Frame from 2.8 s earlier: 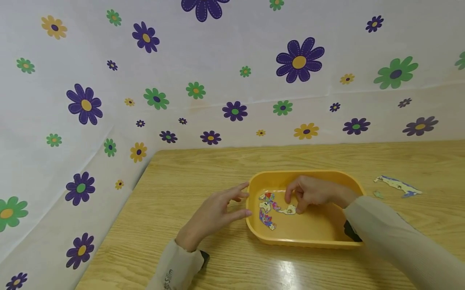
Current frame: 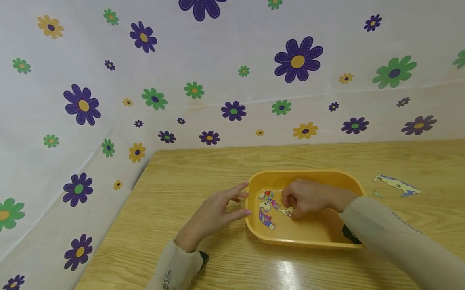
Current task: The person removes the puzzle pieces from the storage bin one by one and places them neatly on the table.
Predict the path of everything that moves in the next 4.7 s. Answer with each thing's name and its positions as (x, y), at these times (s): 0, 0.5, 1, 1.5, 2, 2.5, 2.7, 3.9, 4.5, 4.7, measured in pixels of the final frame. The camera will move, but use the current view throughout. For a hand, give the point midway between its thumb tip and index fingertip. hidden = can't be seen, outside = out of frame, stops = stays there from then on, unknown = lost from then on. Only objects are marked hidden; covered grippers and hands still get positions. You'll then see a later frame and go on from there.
long cream puzzle piece: (287, 211) (283, 208) (283, 203) (286, 194) (287, 190) (290, 187) (289, 185) (315, 175) (325, 175) (329, 174)
right hand: (291, 211) (286, 208) (284, 204) (289, 195) (290, 192) (292, 189) (292, 188) (316, 178) (325, 177) (330, 177)

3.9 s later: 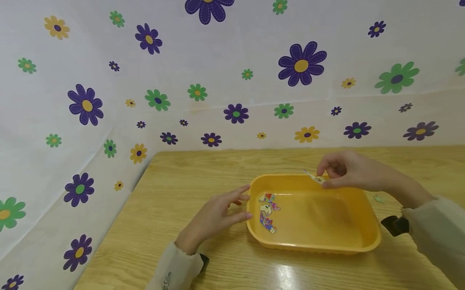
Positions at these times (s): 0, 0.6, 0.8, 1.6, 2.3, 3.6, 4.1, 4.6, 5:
long cream puzzle piece: (318, 179) (327, 179) (331, 178) (346, 174) (359, 173) hidden hidden (395, 203) (395, 203)
right hand: (319, 181) (328, 181) (333, 180) (347, 177) (360, 177) unknown

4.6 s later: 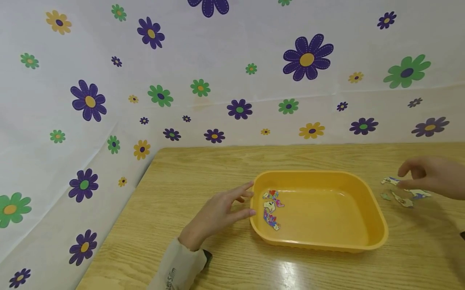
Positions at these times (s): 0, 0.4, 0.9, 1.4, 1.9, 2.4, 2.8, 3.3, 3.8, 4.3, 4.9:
small pink puzzle piece: (280, 204) (280, 204) (280, 204) (280, 204) (280, 204) (280, 204) (278, 203) (280, 204) (282, 202) (283, 201) (289, 198)
right hand: (393, 179) (367, 166) (329, 169) (303, 175) (284, 191) (282, 200) (280, 203) (282, 203) (289, 205) (286, 202) (285, 195)

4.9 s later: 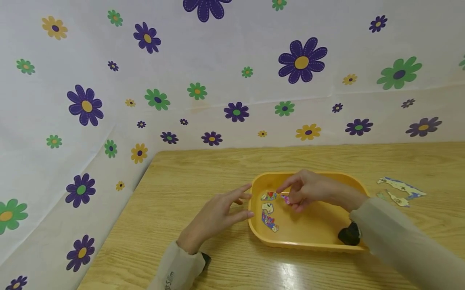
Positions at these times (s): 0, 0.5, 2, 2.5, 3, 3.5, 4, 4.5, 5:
small pink puzzle piece: (286, 199) (290, 194) (312, 184) (329, 171) (349, 165) (364, 165) (365, 178) (364, 180) (363, 182)
right hand: (282, 197) (287, 192) (307, 178) (324, 166) (343, 161) (357, 161) (364, 172) unknown

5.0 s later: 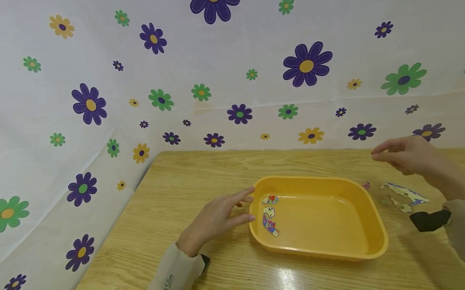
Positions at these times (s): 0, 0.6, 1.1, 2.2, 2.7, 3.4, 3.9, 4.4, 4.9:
right hand: (368, 156) (340, 153) (314, 162) (279, 195) (274, 202) (270, 209) (269, 212) (270, 212) (268, 205)

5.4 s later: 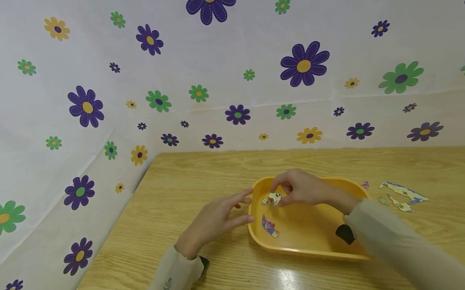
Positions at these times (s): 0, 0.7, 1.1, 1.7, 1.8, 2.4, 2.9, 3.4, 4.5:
cream cartoon face puzzle piece: (275, 197) (285, 192) (292, 188) (299, 181) (301, 180) (313, 173) (325, 172) (338, 175) (362, 172)
right hand: (273, 198) (282, 193) (289, 190) (296, 182) (298, 181) (309, 175) (321, 173) (335, 175) (358, 174)

